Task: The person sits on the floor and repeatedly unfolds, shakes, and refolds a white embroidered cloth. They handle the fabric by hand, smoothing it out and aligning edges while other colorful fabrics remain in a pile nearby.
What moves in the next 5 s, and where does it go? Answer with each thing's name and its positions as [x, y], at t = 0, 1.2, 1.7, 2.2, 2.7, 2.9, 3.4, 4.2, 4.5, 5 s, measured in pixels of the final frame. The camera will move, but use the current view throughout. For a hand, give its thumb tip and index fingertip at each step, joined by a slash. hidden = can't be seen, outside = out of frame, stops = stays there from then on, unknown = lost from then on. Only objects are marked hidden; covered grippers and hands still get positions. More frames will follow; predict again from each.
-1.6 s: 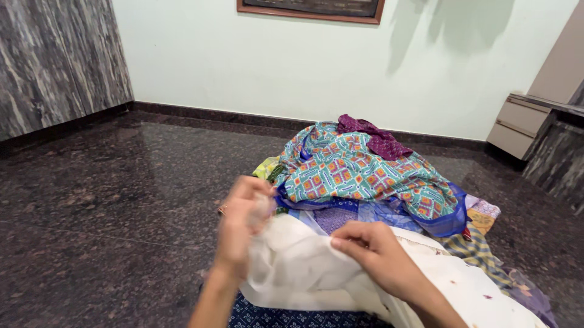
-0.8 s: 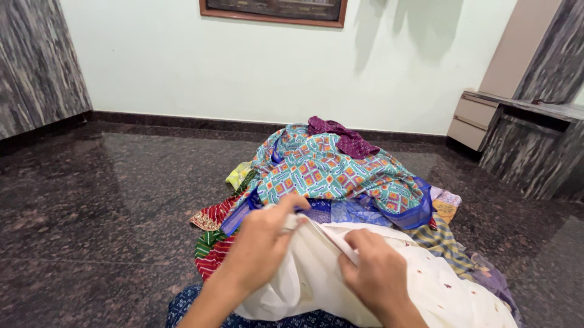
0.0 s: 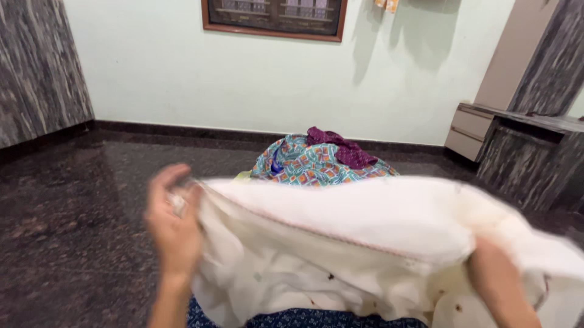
white embroidered cloth: [374, 246] [375, 304] [368, 295] [361, 300] [355, 301] [366, 296] [365, 295] [361, 301] stops
left hand: [196, 187]/[183, 171] [207, 256]/[195, 242] [204, 254]/[191, 240] [209, 254]/[196, 238] [205, 259]/[191, 242] [198, 261]/[183, 245] [196, 260]/[181, 245] [190, 263]/[176, 250] [190, 264]/[175, 250] [186, 267]/[170, 251]
right hand: [453, 262]/[454, 254] outside [342, 319]/[339, 313] [350, 311]/[348, 298] [374, 266]/[369, 259] [347, 323]/[333, 313] outside/[339, 283] outside/[331, 294] outside outside

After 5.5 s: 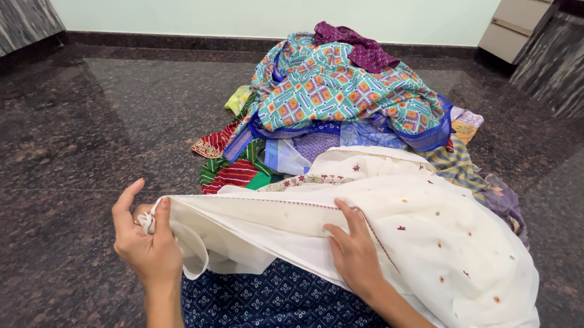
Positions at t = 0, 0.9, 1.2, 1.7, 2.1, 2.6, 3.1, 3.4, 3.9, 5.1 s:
white embroidered cloth: [374, 226] [375, 227] [369, 224] [372, 225] [370, 226] [360, 233] [362, 234] [361, 237] [354, 236] [353, 236]
left hand: [165, 199]/[140, 184] [158, 199]/[132, 185] [152, 199]/[125, 185] [152, 202]/[126, 186] [151, 202]/[125, 186] [147, 201]/[120, 187] [153, 201]/[124, 186] [154, 202]/[127, 186] [155, 203]/[129, 186] [146, 205]/[119, 187]
right hand: [325, 244]/[324, 230] [326, 231]/[328, 227] [338, 237]/[340, 233] [313, 272]/[322, 268] [295, 273]/[305, 255] [346, 228]/[345, 221] [363, 212]/[360, 209] [360, 207]/[363, 202] [363, 183]/[361, 180] [351, 232]/[354, 229]

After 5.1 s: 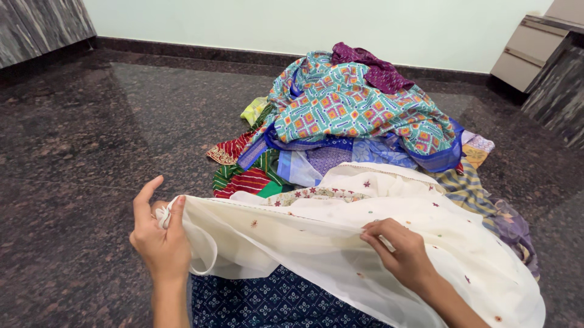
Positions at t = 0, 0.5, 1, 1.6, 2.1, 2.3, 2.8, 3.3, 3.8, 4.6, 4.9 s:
white embroidered cloth: [370, 241] [372, 240] [379, 238] [384, 236] [347, 216] [289, 190] [326, 184] [340, 161] outside [386, 22] [343, 186]
left hand: [181, 198]/[159, 180] [184, 196]/[162, 176] [183, 198]/[161, 180] [182, 199]/[160, 179] [174, 158]/[146, 129] [84, 64]/[30, 14] [301, 127]/[309, 98] [355, 58]/outside unknown
right hand: [366, 239]/[369, 237] [376, 212]/[372, 205] [357, 287]/[343, 275] [353, 272]/[354, 269] [389, 193]/[390, 186] [401, 162]/[389, 165] [317, 128]/[316, 136] [371, 107]/[372, 84] outside outside [494, 166]/[493, 166]

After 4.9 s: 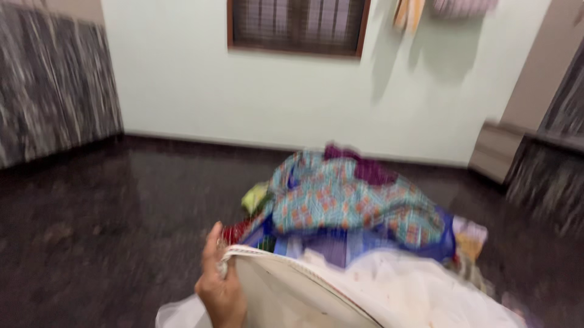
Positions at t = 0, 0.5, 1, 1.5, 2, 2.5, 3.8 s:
white embroidered cloth: [351, 296] outside outside outside outside outside outside
left hand: [231, 248]/[213, 221] [215, 295]/[197, 270] [214, 297]/[193, 272] [209, 297]/[190, 270] [210, 294]/[192, 269] [218, 286]/[203, 262] [200, 291]/[183, 265]
right hand: [489, 280]/[489, 280] outside outside outside outside [425, 297]/[424, 292] outside

